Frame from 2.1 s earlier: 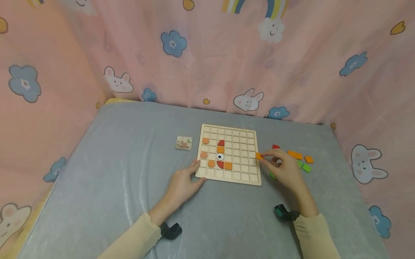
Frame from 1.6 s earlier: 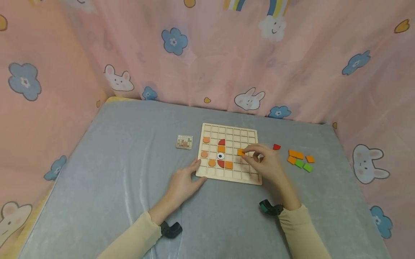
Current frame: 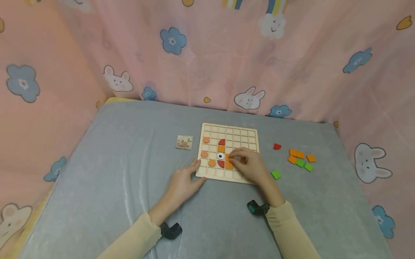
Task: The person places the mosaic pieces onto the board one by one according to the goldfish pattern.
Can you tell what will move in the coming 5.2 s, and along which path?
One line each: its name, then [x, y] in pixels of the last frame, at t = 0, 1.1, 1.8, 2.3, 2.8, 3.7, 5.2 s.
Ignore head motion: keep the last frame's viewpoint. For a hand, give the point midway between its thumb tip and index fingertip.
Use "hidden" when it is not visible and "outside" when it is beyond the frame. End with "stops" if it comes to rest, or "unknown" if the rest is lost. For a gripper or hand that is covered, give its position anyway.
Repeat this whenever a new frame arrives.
orange square tile: [292, 160] [292, 160] [283, 154] [253, 148] [231, 144] [229, 150] [229, 150]
right hand: [234, 158] [297, 160] [288, 155] [258, 149] [237, 148] [232, 145] [236, 150]

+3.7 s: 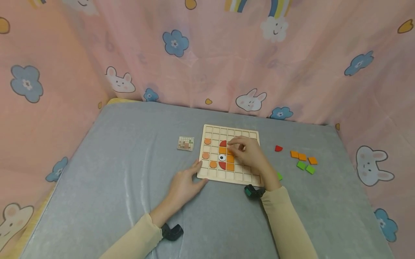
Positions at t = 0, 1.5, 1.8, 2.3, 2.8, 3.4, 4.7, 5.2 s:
orange square tile: [294, 155] [294, 155] [294, 155] [294, 155] [294, 155] [294, 155] [292, 154] [286, 151]
right hand: [234, 147] [237, 151] [232, 151] [228, 152] [248, 149] [292, 156] [299, 155] [293, 152]

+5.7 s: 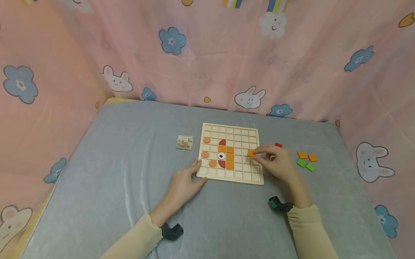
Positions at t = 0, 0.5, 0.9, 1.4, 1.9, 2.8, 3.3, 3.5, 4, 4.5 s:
orange square tile: [251, 153] [238, 166] stops
orange square tile: [313, 158] [313, 158] [313, 158] [313, 158] [313, 158] [311, 158] [311, 158] [310, 158] [310, 156] [300, 142]
right hand: [259, 156] [245, 169] [245, 169] [245, 168] [264, 154] [318, 157] [317, 158] [316, 157] [317, 156] [306, 144]

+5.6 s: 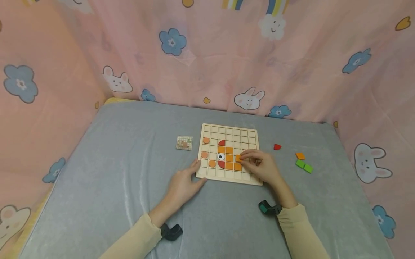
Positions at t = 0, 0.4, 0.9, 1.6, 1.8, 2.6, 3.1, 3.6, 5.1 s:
orange square tile: [300, 155] [300, 155] [300, 155] [300, 155] [300, 155] [300, 155] [300, 155] [298, 155] [238, 149]
right hand: [245, 160] [244, 161] [244, 161] [244, 157] [246, 155] [311, 154] [307, 156] [304, 155] [245, 150]

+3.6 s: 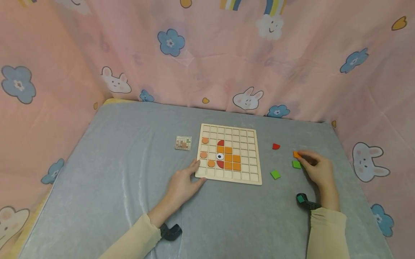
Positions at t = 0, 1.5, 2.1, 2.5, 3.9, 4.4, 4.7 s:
orange square tile: [297, 155] [237, 149] stops
right hand: [303, 155] [244, 150] [243, 152] [243, 152] [282, 172] [281, 175] [280, 175]

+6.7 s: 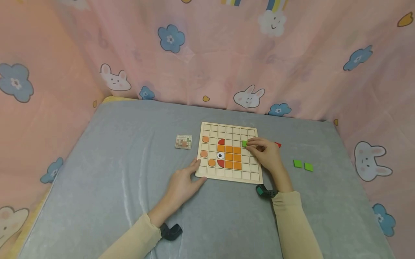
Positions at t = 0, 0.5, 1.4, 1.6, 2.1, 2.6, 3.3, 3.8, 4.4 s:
green square tile: [309, 167] [309, 167] [309, 167] [309, 167] [309, 167] [309, 168] [309, 167] [309, 166] [276, 146]
right hand: [252, 146] [252, 146] [260, 138] [276, 136] [307, 159] [314, 168] [315, 168] [314, 166] [282, 146]

